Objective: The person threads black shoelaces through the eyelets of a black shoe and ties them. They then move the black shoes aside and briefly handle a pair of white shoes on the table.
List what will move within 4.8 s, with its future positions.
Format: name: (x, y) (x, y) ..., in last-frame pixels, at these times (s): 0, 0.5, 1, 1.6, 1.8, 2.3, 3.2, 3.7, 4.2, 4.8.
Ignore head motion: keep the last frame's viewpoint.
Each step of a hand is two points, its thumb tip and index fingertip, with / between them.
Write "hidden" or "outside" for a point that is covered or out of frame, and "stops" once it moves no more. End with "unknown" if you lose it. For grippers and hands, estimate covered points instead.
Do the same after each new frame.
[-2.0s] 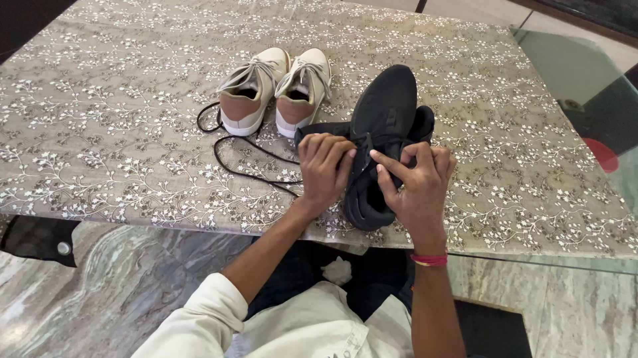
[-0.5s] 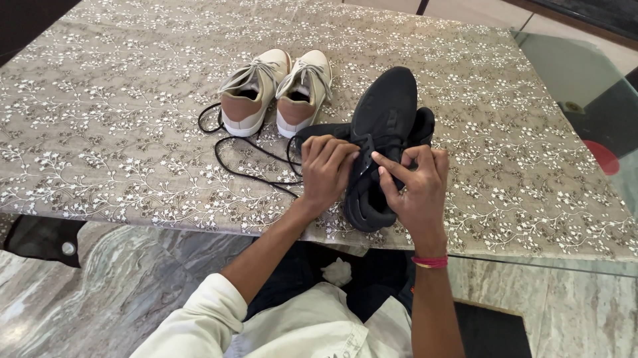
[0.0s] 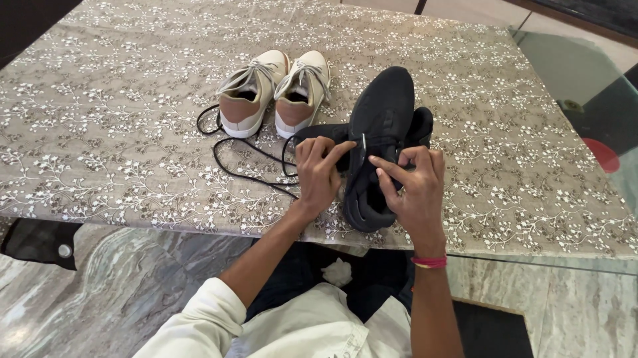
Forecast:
black shoelace: (261, 180) (261, 180) (263, 181) (253, 127) (242, 147) (284, 173) (323, 153) (326, 146) (332, 140) (288, 172)
left hand: (333, 158)/(351, 142) (335, 159)/(359, 133) (319, 156)/(317, 151) (129, 120)/(118, 109) (100, 134)/(87, 116) (275, 136)/(273, 98) (310, 154)/(319, 141) (302, 146)/(311, 131) (318, 149)/(322, 135) (393, 154)/(400, 143)
right hand: (378, 171)/(373, 157) (379, 170)/(376, 157) (380, 171)/(375, 159) (379, 171)/(375, 159) (381, 170)/(379, 150) (394, 160)/(398, 145) (425, 140)/(420, 138) (400, 155)/(403, 142) (398, 154)/(401, 148) (400, 147)/(410, 147)

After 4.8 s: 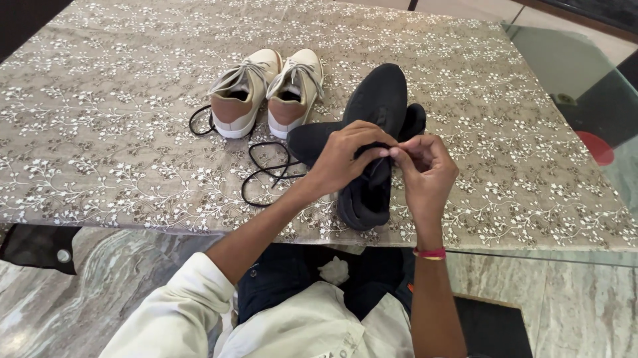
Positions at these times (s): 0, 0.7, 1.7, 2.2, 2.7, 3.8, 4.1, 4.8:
black shoelace: (281, 172) (278, 172) (280, 172) (282, 173) (281, 175) (338, 149) (341, 149) (366, 145)
left hand: (386, 153)/(392, 142) (379, 145)/(376, 136) (389, 155)/(392, 145) (391, 152)/(393, 139) (360, 159)/(356, 146) (329, 152)/(325, 146) (328, 151)/(323, 149) (347, 171)/(341, 145)
right hand: (393, 146)/(403, 145) (393, 156)/(398, 144) (403, 155)/(409, 144) (404, 149)/(402, 154) (399, 152)/(398, 148) (397, 155)/(401, 153) (430, 162)/(424, 166) (392, 156)/(394, 146)

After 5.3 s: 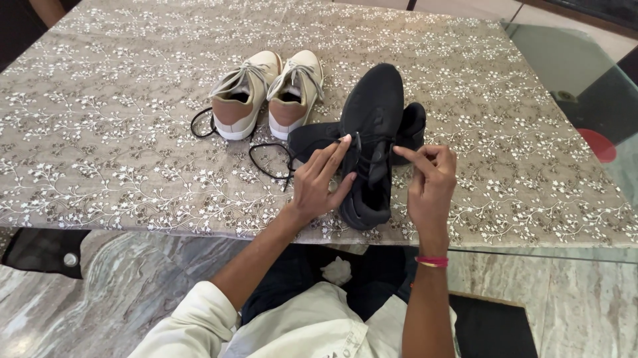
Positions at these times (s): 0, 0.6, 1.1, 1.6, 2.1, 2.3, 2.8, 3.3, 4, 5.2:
left hand: (352, 171)/(344, 136) (352, 174)/(339, 133) (348, 173)/(337, 135) (350, 173)/(338, 141) (350, 174)/(339, 139) (350, 174)/(344, 139) (348, 173)/(333, 146) (352, 172)/(331, 146) (350, 171)/(325, 130) (347, 174)/(332, 152)
right hand: (414, 160)/(398, 146) (426, 153)/(424, 150) (390, 159)/(394, 148) (432, 165)/(432, 161) (391, 162)/(395, 151) (399, 158)/(401, 152) (407, 161)/(410, 152) (412, 158)/(412, 157) (400, 162)/(402, 160) (414, 157)/(409, 158)

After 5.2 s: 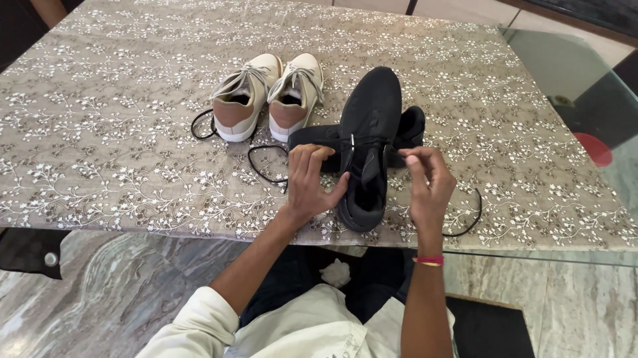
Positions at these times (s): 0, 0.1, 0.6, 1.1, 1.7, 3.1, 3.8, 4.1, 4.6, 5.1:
black shoelace: (366, 141) (366, 141) (370, 136) (371, 137) (375, 142) (390, 152) (388, 150) (394, 151) (408, 178) (407, 180)
left hand: (346, 173)/(330, 151) (345, 173)/(329, 149) (347, 172)/(333, 134) (343, 172)/(340, 138) (343, 171)/(342, 136) (344, 174)/(345, 135) (345, 175)/(346, 138) (347, 175)/(337, 151) (348, 174)/(334, 153) (347, 173)/(341, 154)
right hand: (411, 156)/(407, 157) (394, 157)/(397, 150) (415, 159)/(413, 159) (389, 160)/(394, 151) (389, 156)/(392, 152) (437, 154)/(427, 159) (409, 149)/(398, 159) (423, 153)/(414, 162) (467, 193)/(474, 194) (465, 146)/(466, 139)

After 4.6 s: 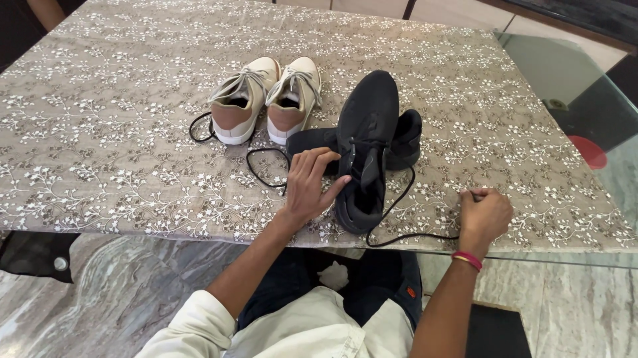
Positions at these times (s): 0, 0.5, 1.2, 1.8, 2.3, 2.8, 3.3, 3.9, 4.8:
black shoelace: (408, 181) (407, 182) (397, 211) (393, 219) (382, 216) (382, 213) (383, 216) (344, 160) (362, 155)
left hand: (349, 176)/(335, 156) (348, 175)/(342, 157) (344, 172)/(341, 157) (334, 167)/(335, 160) (335, 166)/(336, 160) (336, 165)/(336, 157) (341, 170)/(337, 159) (330, 151)/(332, 152) (328, 159)/(324, 160)
right hand: (466, 196)/(474, 197) (465, 149)/(466, 142) (364, 152)/(357, 144) (354, 154)/(355, 148) (353, 159)/(356, 153) (352, 158)/(353, 150) (350, 161)/(351, 152) (350, 162)/(355, 153) (369, 150)/(375, 146)

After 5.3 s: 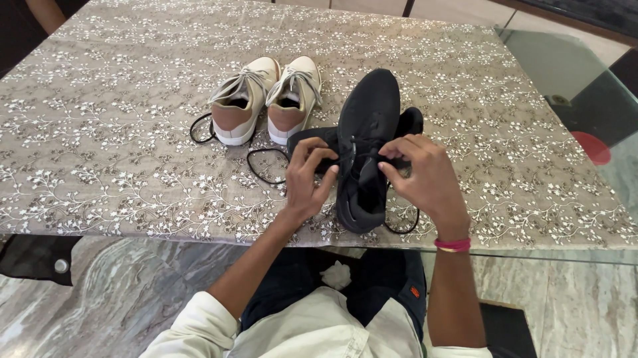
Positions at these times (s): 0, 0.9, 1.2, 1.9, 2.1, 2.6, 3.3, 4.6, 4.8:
black shoelace: (364, 156) (361, 155) (360, 155) (346, 153) (334, 154) (334, 158) (335, 156) (318, 152) (273, 161)
left hand: (332, 167)/(330, 160) (332, 164)/(326, 155) (340, 162)/(333, 141) (315, 153)/(310, 149) (321, 155)/(322, 146) (317, 159)/(320, 156) (333, 161)/(328, 160) (299, 150)/(295, 147) (331, 158)/(328, 149)
right hand: (381, 166)/(386, 154) (379, 164)/(381, 154) (375, 162)/(378, 153) (375, 161)/(372, 145) (346, 172)/(346, 148) (357, 170)/(352, 152) stops

